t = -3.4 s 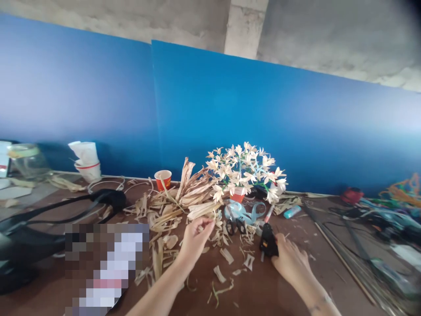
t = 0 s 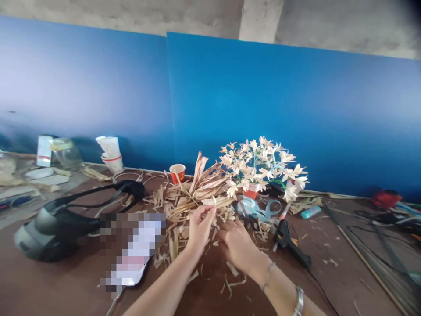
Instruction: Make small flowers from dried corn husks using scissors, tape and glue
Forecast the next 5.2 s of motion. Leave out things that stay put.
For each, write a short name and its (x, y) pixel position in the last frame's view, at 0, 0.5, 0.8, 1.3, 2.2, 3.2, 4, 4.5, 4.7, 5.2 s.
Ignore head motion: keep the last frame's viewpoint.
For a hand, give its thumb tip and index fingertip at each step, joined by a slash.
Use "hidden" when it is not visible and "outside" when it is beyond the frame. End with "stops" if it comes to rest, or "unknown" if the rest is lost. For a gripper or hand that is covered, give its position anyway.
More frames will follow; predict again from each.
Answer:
black hot glue gun: (289, 242) (289, 242) (289, 242) (289, 242) (289, 242) (283, 236) (244, 230) stops
small corn husk flower on thin stem: (214, 202) (216, 203) (225, 211) (227, 213) (229, 215) (225, 208) (225, 210) stops
small corn husk petal: hidden (223, 226) (229, 215) (229, 216) (230, 217) hidden hidden hidden hidden hidden
left hand: (215, 209)/(216, 211) (217, 209)/(218, 213) (223, 215)/(224, 217) (225, 218)/(227, 220) (227, 219)/(228, 222) (224, 213)/(225, 218) stops
right hand: (222, 240)/(218, 244) (228, 230)/(223, 230) (234, 217)/(232, 219) (234, 217)/(233, 219) (235, 218)/(232, 220) (294, 253)/(292, 243) (248, 236)/(244, 231) stops

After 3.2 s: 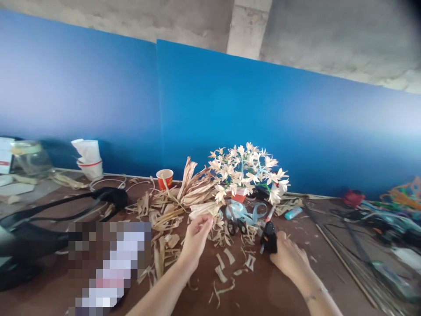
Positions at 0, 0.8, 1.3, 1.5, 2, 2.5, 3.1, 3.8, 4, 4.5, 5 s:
black hot glue gun: (270, 239) (233, 235) (233, 236) (233, 235) (233, 236) (233, 236) (253, 242) (278, 247) stops
small corn husk flower on thin stem: (214, 213) (214, 216) (216, 217) (216, 216) (216, 217) (215, 216) (213, 214) (207, 209) (206, 208) (206, 207) (206, 212)
small corn husk petal: hidden hidden hidden hidden hidden hidden hidden hidden hidden (207, 227) (212, 216)
left hand: (214, 218)/(215, 223) (215, 218)/(214, 224) (216, 219)/(214, 225) (217, 219)/(214, 226) (216, 219)/(214, 226) (215, 219)/(214, 224) (213, 217)/(213, 223) (207, 214)/(207, 217) stops
right hand: (281, 254)/(278, 245) (237, 241)/(233, 235) (236, 242)/(232, 236) (236, 242)/(233, 237) (236, 242)/(232, 237) (238, 242)/(235, 237) (259, 245)/(258, 239) (209, 239)/(205, 243) (209, 240)/(200, 240) (214, 233)/(206, 230) (219, 220)/(213, 215)

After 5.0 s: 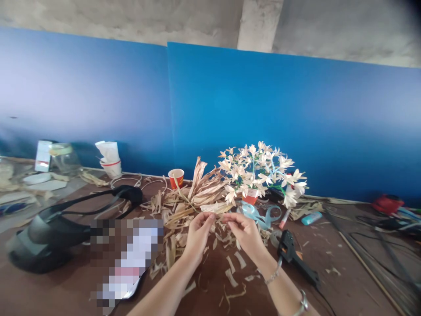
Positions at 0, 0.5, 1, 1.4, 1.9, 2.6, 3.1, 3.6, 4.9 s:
small corn husk flower on thin stem: (216, 212) (225, 218) (223, 218) (224, 219) stops
left hand: (214, 214)/(215, 218) (223, 222)/(224, 224) (222, 220)/(222, 223) (222, 222)/(222, 225) (223, 224)/(224, 227) (222, 225)/(225, 227) (221, 223)/(223, 224) (220, 222)/(222, 224) (222, 224)/(223, 229)
right hand: (229, 222)/(223, 216) (230, 223)/(227, 211) (232, 218)/(229, 220) (233, 222)/(228, 222) (234, 222)/(230, 224) (232, 223)/(230, 221) (238, 213)/(235, 221) (235, 212)/(232, 223) (230, 225)/(231, 229)

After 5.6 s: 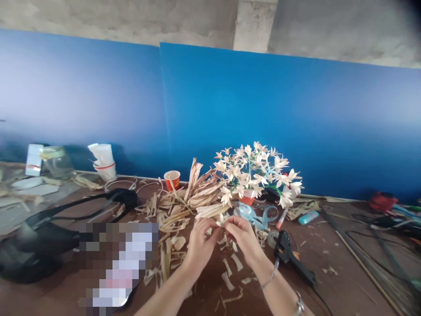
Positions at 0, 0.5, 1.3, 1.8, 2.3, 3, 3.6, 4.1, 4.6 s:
black hot glue gun: (289, 255) (289, 255) (289, 255) (289, 255) (289, 255) (279, 240) (237, 245) stops
right hand: (225, 224)/(226, 230) (225, 224)/(225, 228) (224, 225)/(225, 228) (228, 222)/(228, 225) (236, 215)/(232, 216) (282, 250)/(278, 243) (241, 249)/(238, 244) stops

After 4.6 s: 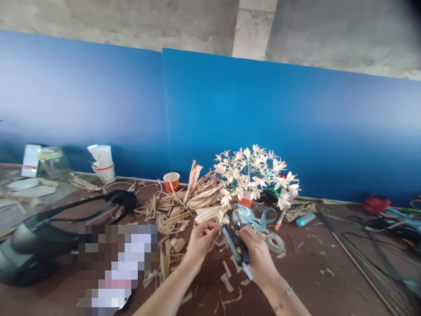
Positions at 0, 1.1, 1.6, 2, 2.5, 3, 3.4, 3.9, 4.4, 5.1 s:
black hot glue gun: (236, 247) (242, 241) (270, 234) (275, 241) (281, 251) stops
small corn husk flower on thin stem: (222, 219) (224, 229) (223, 220) (212, 211) (211, 212) (217, 215) (219, 218) (219, 219) (220, 219) (214, 215)
left hand: (222, 226)/(217, 231) (220, 231)/(222, 234) (216, 227)/(218, 228) (208, 220)/(209, 221) (208, 221)/(209, 222) (212, 224)/(212, 225) (214, 227)/(216, 228) (214, 225)/(215, 226) (216, 226)/(217, 229) (213, 221)/(212, 225)
right hand: (240, 251)/(237, 248) (247, 247)/(244, 242) (277, 255)/(272, 239) (262, 244)/(257, 242) (213, 249)/(211, 250) (223, 232)/(221, 231) (223, 233)/(220, 229) (218, 233)/(218, 234) (221, 228)/(222, 237) (227, 223)/(226, 230)

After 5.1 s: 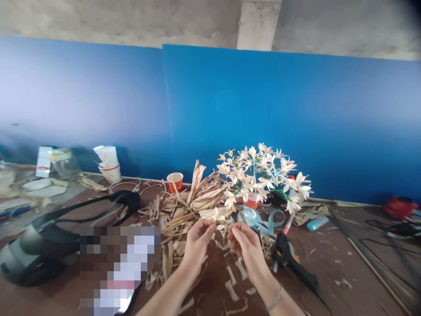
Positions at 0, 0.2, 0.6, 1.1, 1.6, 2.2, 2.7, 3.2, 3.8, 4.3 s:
small corn husk flower on thin stem: (218, 217) (224, 222) (223, 221) (222, 219) (224, 221) (229, 225) (224, 222) stops
left hand: (216, 224)/(215, 228) (221, 228)/(220, 230) (222, 229)/(221, 231) (220, 226)/(219, 229) (221, 229)/(221, 230) (223, 234)/(225, 232) (222, 229)/(220, 230) stops
right hand: (232, 226)/(231, 234) (225, 230)/(226, 240) (228, 235)/(229, 237) (228, 238)/(225, 231) (228, 234)/(227, 235) (232, 238)/(235, 236) (228, 238)/(222, 238) (226, 236)/(226, 233) (228, 234)/(232, 228) (230, 236)/(225, 237)

